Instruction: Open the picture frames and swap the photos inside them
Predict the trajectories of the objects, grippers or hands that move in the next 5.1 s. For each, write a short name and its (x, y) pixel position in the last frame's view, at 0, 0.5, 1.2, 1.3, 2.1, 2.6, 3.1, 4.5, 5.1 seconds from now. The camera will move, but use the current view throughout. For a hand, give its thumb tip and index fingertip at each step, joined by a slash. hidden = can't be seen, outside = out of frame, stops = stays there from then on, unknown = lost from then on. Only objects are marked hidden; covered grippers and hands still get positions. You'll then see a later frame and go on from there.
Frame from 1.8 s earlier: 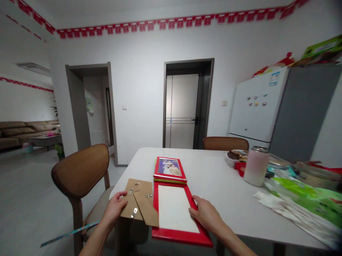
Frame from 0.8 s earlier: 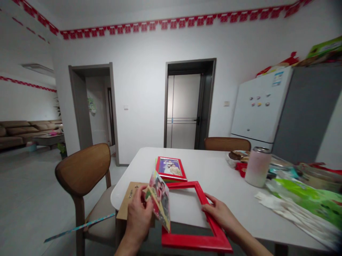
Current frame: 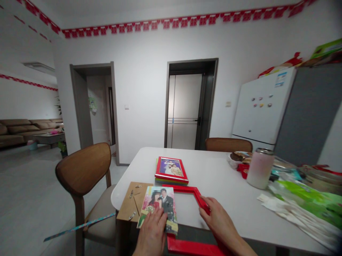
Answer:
red picture frame: (190, 217) (194, 221) (191, 216) (190, 216) (188, 213) (188, 213) (188, 213) (187, 213) (184, 212)
brown backing board with stand: (133, 201) (133, 201) (133, 201) (133, 201) (143, 196) (189, 210) (198, 212) (188, 212) (182, 208)
photo of couple in red dress and dark suit: (159, 206) (177, 196) (189, 209) (189, 210) (189, 212) hidden hidden hidden hidden
left hand: (160, 232)/(169, 213) (165, 199)/(164, 190) outside/(185, 224) outside/(186, 225) (125, 213)/(132, 200) (183, 228)/(187, 216) (189, 240)/(189, 224) (184, 254)/(180, 221) (180, 250)/(181, 222)
right hand: (202, 206)/(198, 198) (190, 195)/(182, 190) (199, 199)/(191, 195) (198, 199)/(192, 196) (145, 210)/(148, 197) (202, 228)/(198, 213) (205, 231)/(200, 224) (195, 206)/(190, 205) (177, 210)/(169, 209)

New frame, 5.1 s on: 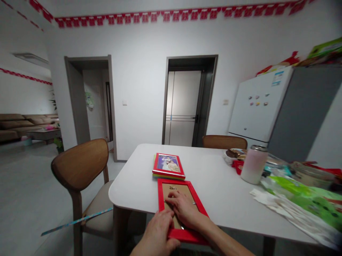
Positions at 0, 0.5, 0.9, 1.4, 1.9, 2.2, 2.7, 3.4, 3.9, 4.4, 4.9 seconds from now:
red picture frame: (181, 207) (180, 205) (180, 206) (183, 213) (180, 211) (187, 203) (224, 196) (217, 190) (220, 190) stops
brown backing board with stand: (180, 203) (179, 202) (178, 200) (181, 213) (181, 208) (190, 200) hidden hidden hidden hidden hidden
photo of couple in red dress and dark suit: hidden hidden hidden hidden hidden hidden (224, 194) (217, 189) (221, 189) stops
red picture frame: (169, 165) (169, 165) (169, 165) (169, 165) (169, 165) (169, 165) (169, 165) (169, 165) (171, 165) (176, 177) (179, 208)
purple wedding photo: (169, 164) (169, 164) (169, 164) (169, 164) (169, 164) (169, 164) (169, 164) (169, 164) (172, 164) (179, 179) hidden
left hand: (177, 242)/(177, 216) (172, 241)/(174, 218) (172, 240)/(173, 215) (172, 255)/(173, 219) (184, 232)/(189, 229) (195, 238)/(196, 218) (219, 212)/(208, 189) (199, 198)/(194, 186) (168, 178)/(170, 179) (172, 195)/(169, 188) (181, 236)/(192, 221)
right hand: (174, 205)/(166, 203) (187, 227)/(175, 228) (183, 216)/(175, 214) (174, 187)/(175, 189) (184, 183)/(183, 187) (206, 204)/(198, 202) (244, 196)/(235, 191) (194, 174)/(193, 170) (174, 176)/(173, 174) (193, 177)/(189, 167) (194, 205)/(188, 195)

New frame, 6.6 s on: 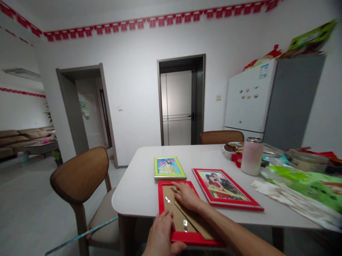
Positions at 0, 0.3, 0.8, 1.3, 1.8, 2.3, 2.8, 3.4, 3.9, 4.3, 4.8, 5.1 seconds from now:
purple wedding photo: hidden hidden hidden (184, 206) (184, 206) (184, 201) (158, 204) (160, 207) (157, 189) (183, 199) (185, 204) (182, 207)
brown backing board with stand: (183, 210) (182, 208) (189, 205) (159, 194) (144, 202) (140, 205) stops
left hand: (185, 252)/(173, 215) (184, 250)/(177, 228) (182, 248)/(177, 218) (146, 197)/(144, 189) (129, 204)/(128, 198) (201, 228)/(197, 205) (149, 210)/(143, 198) (154, 232)/(152, 209) (149, 209)/(153, 196) (163, 205)/(158, 194) (182, 247)/(185, 232) (173, 248)/(177, 227)
right hand: (178, 195)/(173, 187) (190, 229)/(183, 226) (192, 214)/(184, 201) (183, 194)/(180, 188) (204, 211)/(200, 195) (200, 200)/(201, 186) (205, 203)/(203, 193) (202, 206)/(201, 200) (180, 205)/(175, 199) (192, 191)/(183, 185) (192, 192)/(185, 190) (190, 193)/(191, 194)

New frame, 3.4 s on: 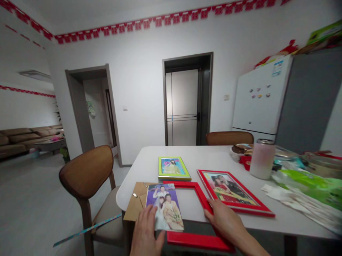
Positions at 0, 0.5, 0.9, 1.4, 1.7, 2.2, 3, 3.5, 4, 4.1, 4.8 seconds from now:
red picture frame: (192, 212) (192, 211) (192, 211) (191, 211) (188, 209) (189, 207) (189, 207) (188, 208) (190, 210) (188, 209) (185, 211)
purple wedding photo: (164, 206) (161, 188) (187, 200) (189, 204) (187, 207) (189, 206) hidden hidden hidden hidden hidden
brown backing board with stand: (137, 201) (137, 201) (137, 201) (137, 201) (137, 201) (150, 195) (192, 205) (189, 206) (191, 209) (190, 208) (186, 207)
left hand: (157, 231)/(156, 208) (153, 207)/(157, 195) (167, 204)/(162, 193) (186, 248)/(189, 233) (177, 248)/(181, 227) (134, 213)/(141, 201) (190, 232)/(193, 222) (190, 247)/(182, 216) (189, 247)/(181, 216) (188, 245)/(181, 216) (184, 248)/(180, 217)
right hand: (207, 208)/(206, 202) (184, 206)/(179, 199) (197, 192)/(187, 186) (196, 193)/(190, 191) (195, 194)/(196, 195) (149, 210)/(151, 196) (204, 220)/(199, 208) (198, 201)/(194, 202) (201, 206)/(196, 207) (198, 215)/(190, 212) (175, 203)/(171, 206)

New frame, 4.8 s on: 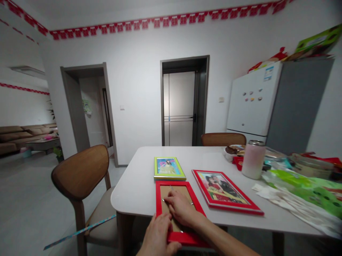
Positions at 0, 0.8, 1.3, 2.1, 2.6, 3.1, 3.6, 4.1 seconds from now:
red picture frame: (179, 210) (180, 214) (180, 210) (225, 183) (222, 186) stops
brown backing board with stand: (178, 206) (178, 214) (181, 208) hidden hidden hidden hidden hidden
green picture frame: (169, 168) (169, 168) (169, 168) (169, 168) (169, 168) (168, 172) (171, 186) (181, 207)
blue photo of woman in gown: (169, 167) (169, 167) (169, 167) (169, 167) (169, 167) (168, 171) (174, 182) hidden
brown backing board with stand: hidden hidden hidden hidden hidden hidden (153, 188) (181, 205)
left hand: (177, 247)/(174, 216) (176, 255)/(173, 220) (188, 236)/(195, 224) (216, 197)/(213, 186) (180, 191)/(172, 181) (166, 184)/(166, 186) (177, 206)/(173, 193) (187, 243)/(191, 223)
right hand: (169, 202)/(166, 206) (174, 187)/(174, 189) (203, 188)/(198, 188) (242, 183)/(237, 178) (200, 180)/(197, 173) (169, 186)/(167, 183) (187, 190)/(181, 181) (196, 208)/(188, 198)

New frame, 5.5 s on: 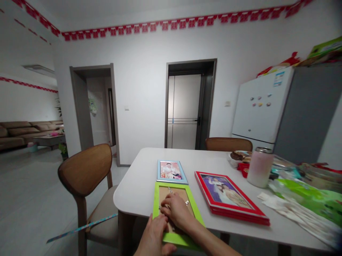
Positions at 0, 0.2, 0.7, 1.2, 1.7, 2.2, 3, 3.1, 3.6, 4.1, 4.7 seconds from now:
green picture frame: (178, 212) (177, 210) (178, 211) (179, 210) (180, 210) (181, 212) (180, 208) (181, 208) (184, 204) (190, 211) (188, 210)
blue photo of woman in gown: hidden hidden hidden hidden hidden hidden (180, 207) (180, 207) (179, 195) (161, 204) (164, 204)
brown backing board with stand: (178, 207) (177, 204) (175, 210) (177, 209) (177, 209) (178, 198) (143, 201) (144, 201) (138, 201) stops
left hand: (173, 250)/(172, 227) (172, 250)/(172, 225) (173, 249)/(174, 219) (176, 252)/(177, 229) (175, 248)/(176, 226) (173, 220)/(168, 201) (131, 199)/(130, 193) (131, 199)/(130, 192) (198, 217)/(201, 202) (144, 210)/(142, 199) (161, 231)/(167, 209)
right hand: (165, 207)/(163, 208) (164, 200)/(162, 201) (172, 190)/(170, 188) (173, 192)/(169, 189) (175, 194)/(173, 189) (184, 205)/(181, 202) (200, 212)/(197, 197) (200, 210)/(198, 194) (195, 197)/(198, 184) (206, 210)/(205, 202) (196, 209)/(193, 202)

